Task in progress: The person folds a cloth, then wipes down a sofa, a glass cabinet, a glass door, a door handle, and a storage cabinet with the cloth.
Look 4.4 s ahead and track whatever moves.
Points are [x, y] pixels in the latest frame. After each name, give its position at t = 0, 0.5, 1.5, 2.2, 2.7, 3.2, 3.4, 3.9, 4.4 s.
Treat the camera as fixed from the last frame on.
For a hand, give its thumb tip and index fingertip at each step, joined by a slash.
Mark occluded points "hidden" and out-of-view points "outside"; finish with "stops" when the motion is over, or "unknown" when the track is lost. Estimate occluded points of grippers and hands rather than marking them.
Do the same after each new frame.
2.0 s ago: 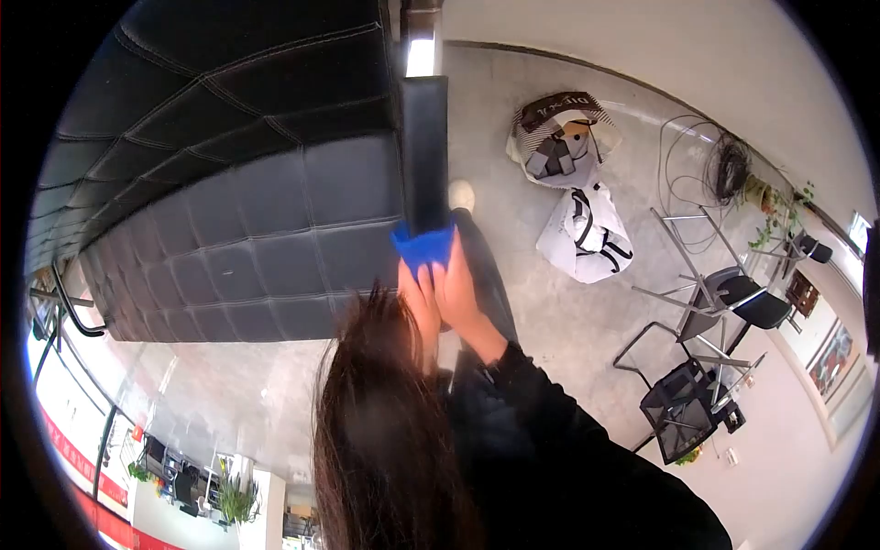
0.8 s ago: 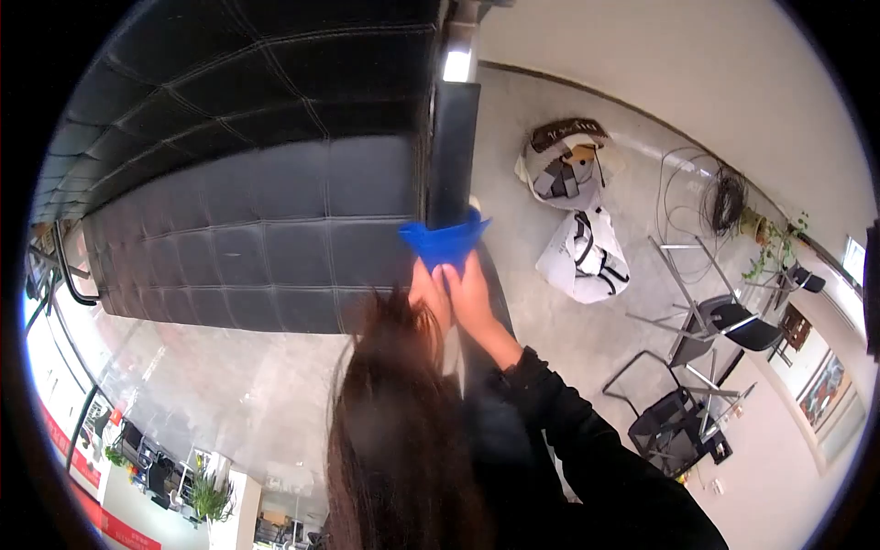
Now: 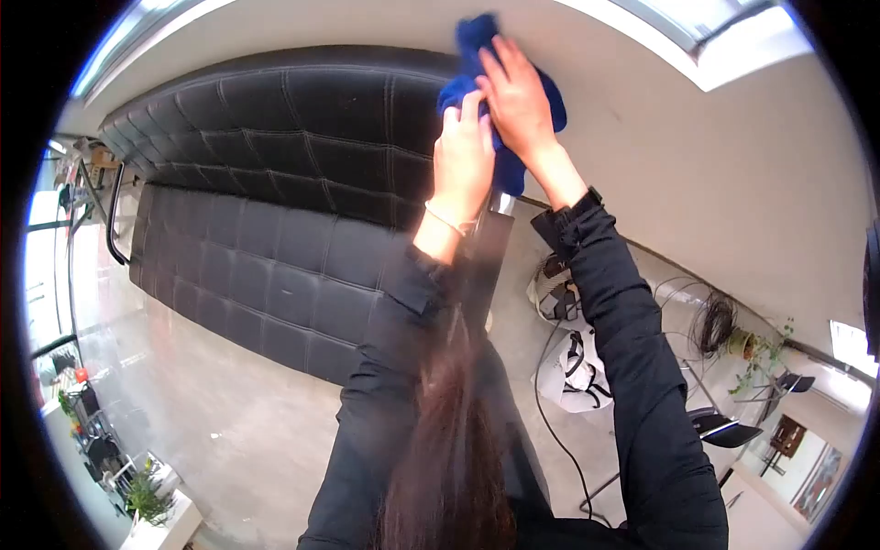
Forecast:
blue cloth: [495, 110] [342, 127] [454, 123] [308, 122] [375, 154] [349, 299] [333, 347] [368, 413] outside
left hand: [488, 120]/[483, 95] [302, 121]/[299, 108] [482, 167]/[448, 142] [300, 116]/[269, 115] [398, 191]/[374, 172] [349, 324]/[346, 309] [336, 372]/[331, 357] [360, 431]/[361, 421] outside
right hand: [483, 78]/[491, 49] [298, 95]/[298, 60] [471, 130]/[457, 81] [277, 97]/[256, 66] [375, 166]/[344, 144] [361, 303]/[359, 281] [349, 352]/[339, 331] [375, 410]/[367, 398] outside

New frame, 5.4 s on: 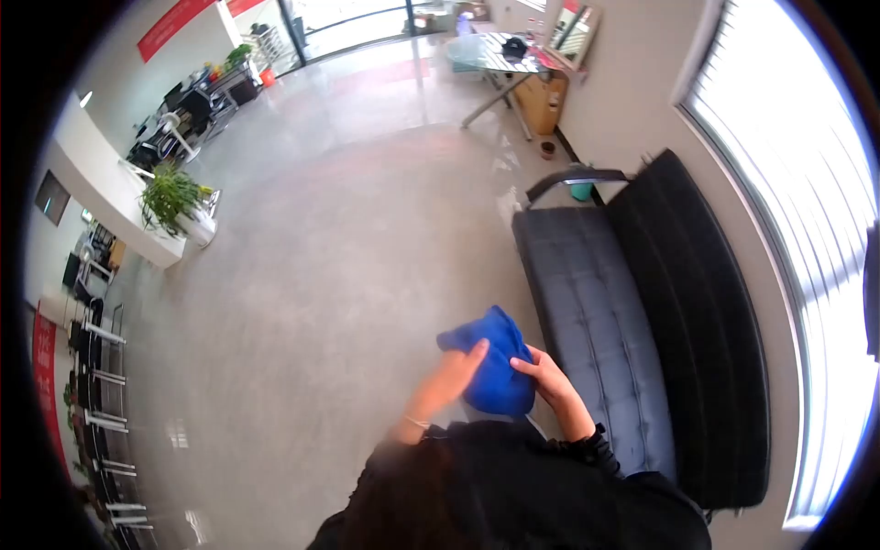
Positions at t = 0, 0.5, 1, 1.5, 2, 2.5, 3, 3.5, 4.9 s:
blue cloth: [495, 364] [337, 147] [341, 83] [348, 44] [350, 34] [369, 20] [371, 12] [382, 2] outside
left hand: [484, 342]/[478, 364] [301, 166]/[302, 159] [325, 77]/[330, 77] [333, 41]/[338, 43] [336, 38]/[333, 43] [356, 18]/[355, 19] [356, 17]/[355, 18] [371, 8]/[374, 7] outside
right hand: [510, 361]/[503, 349] [377, 126]/[370, 130] [372, 78]/[367, 92] [370, 42]/[365, 47] [365, 24]/[364, 28] [387, 18]/[385, 20] [380, 5]/[381, 7] outside outside

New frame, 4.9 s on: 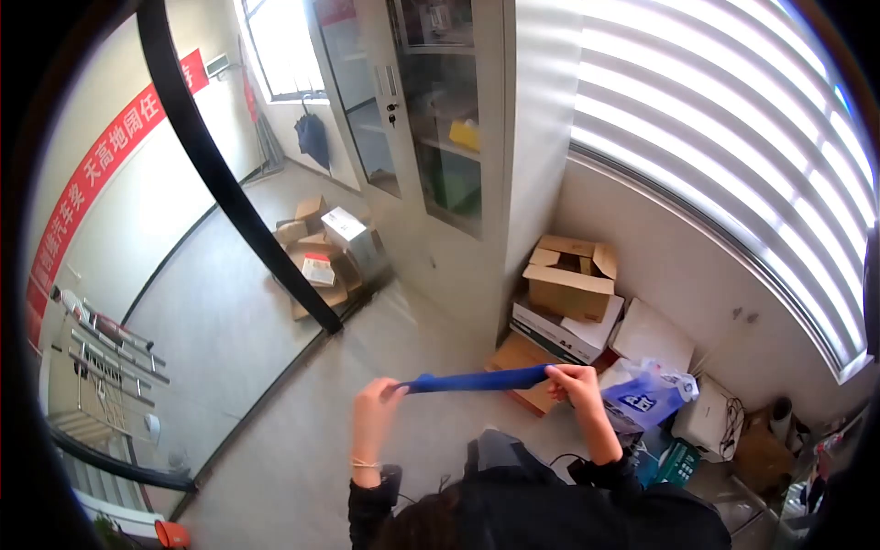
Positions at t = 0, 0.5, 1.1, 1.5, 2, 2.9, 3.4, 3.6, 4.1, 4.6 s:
blue cloth: [477, 381] [437, 202] [445, 26] [473, 116] [464, 24] [454, 61] outside outside outside [440, 73]
left hand: [403, 388]/[395, 387] [389, 207]/[389, 209] [436, 27]/[418, 13] [469, 121]/[467, 100] [455, 6]/outside [448, 65]/[443, 43] [398, 11]/[382, 4] [400, 8]/[382, 3] outside [432, 78]/[424, 62]
right hand: [550, 366]/[545, 376] [495, 187]/[491, 189] [454, 26]/[472, 11] [478, 127]/[499, 117] [471, 10]/outside [456, 71]/[472, 60] [388, 1]/outside outside outside [438, 79]/[460, 71]

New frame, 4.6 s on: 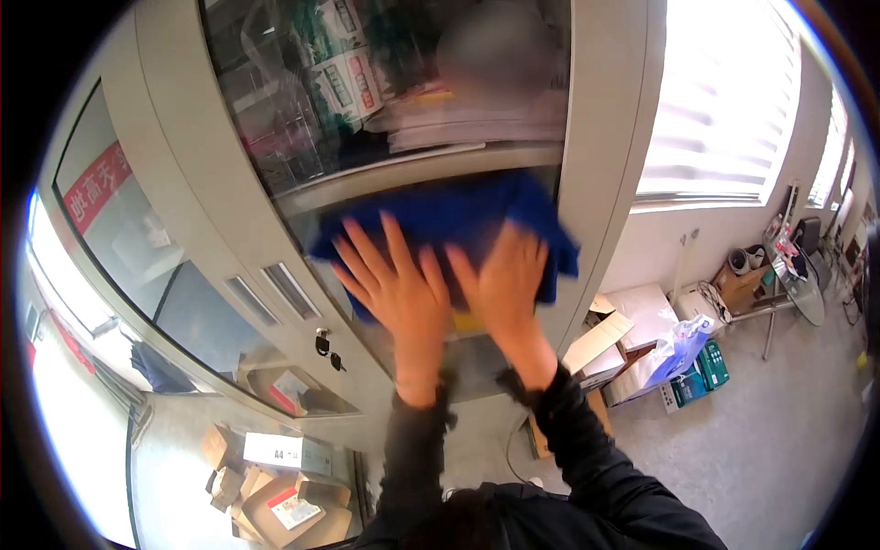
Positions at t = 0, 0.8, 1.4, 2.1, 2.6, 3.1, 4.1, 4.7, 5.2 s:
blue cloth: [443, 231] [403, 163] [466, 360] [462, 338] [423, 325] [450, 369] [481, 344] [482, 347] [401, 261]
left hand: [421, 250]/[380, 218] [340, 69]/[305, 26] [463, 369]/[429, 354] [462, 340]/[427, 322] [421, 363]/[392, 352] [463, 385]/[432, 374] [483, 355]/[455, 338] [482, 360]/[469, 334] [403, 293]/[379, 280]
right hand: [445, 250]/[501, 209] [395, 51]/outside [483, 369]/[509, 340] [470, 345]/[500, 316] [403, 351]/[405, 324] [440, 390]/[427, 379] [500, 356]/[514, 324] [504, 367]/[517, 336] [387, 285]/[385, 243]

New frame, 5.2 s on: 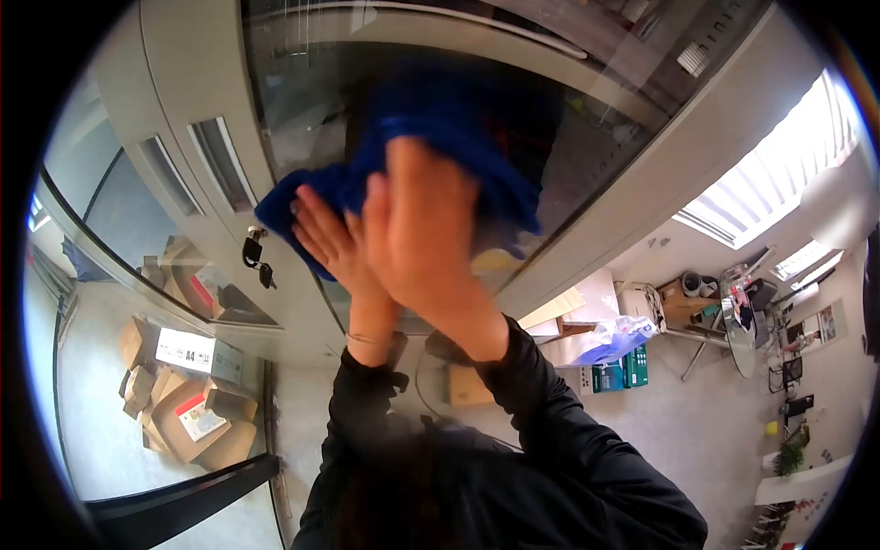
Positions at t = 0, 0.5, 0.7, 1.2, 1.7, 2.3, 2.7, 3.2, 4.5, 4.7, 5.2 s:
blue cloth: [392, 165] [381, 329] [376, 334] [447, 342] [440, 322] [470, 303] [356, 385] [184, 301] hidden hidden hidden
left hand: [373, 207]/[347, 183] [403, 339]/[364, 331] [395, 338]/[362, 333] [463, 364]/[435, 350] [447, 334]/[408, 317] [430, 326]/[432, 302] [336, 412]/[323, 406] [156, 339]/[154, 329] unknown
right hand: [366, 197]/[388, 130] [378, 349]/[361, 336] [390, 358]/[373, 346] [447, 362]/[434, 352] [465, 341]/[476, 317] [485, 306]/[513, 277] [379, 377]/[378, 353] [197, 319]/[191, 281] unknown

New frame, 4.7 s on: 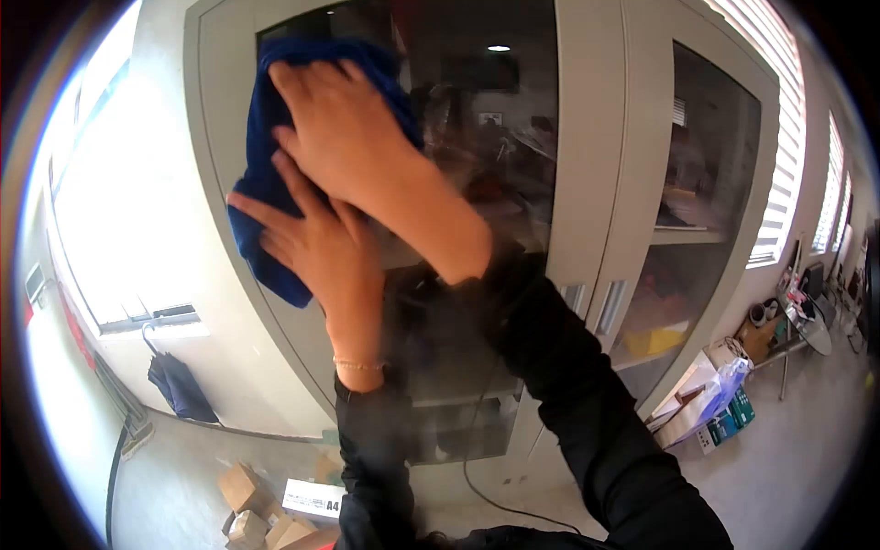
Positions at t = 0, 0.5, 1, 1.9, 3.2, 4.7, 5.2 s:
blue cloth: [296, 151] [415, 92] [426, 156] [423, 283] [487, 453] outside hidden
left hand: [336, 188]/[279, 156] [408, 101]/[425, 53] [413, 124]/[396, 73] [378, 251]/[380, 225] [490, 475]/[461, 459] outside unknown
right hand: [276, 130]/[279, 69] [433, 47]/[483, 12] [437, 84]/[500, 39] [435, 218]/[482, 181] [506, 466]/[491, 459] outside unknown

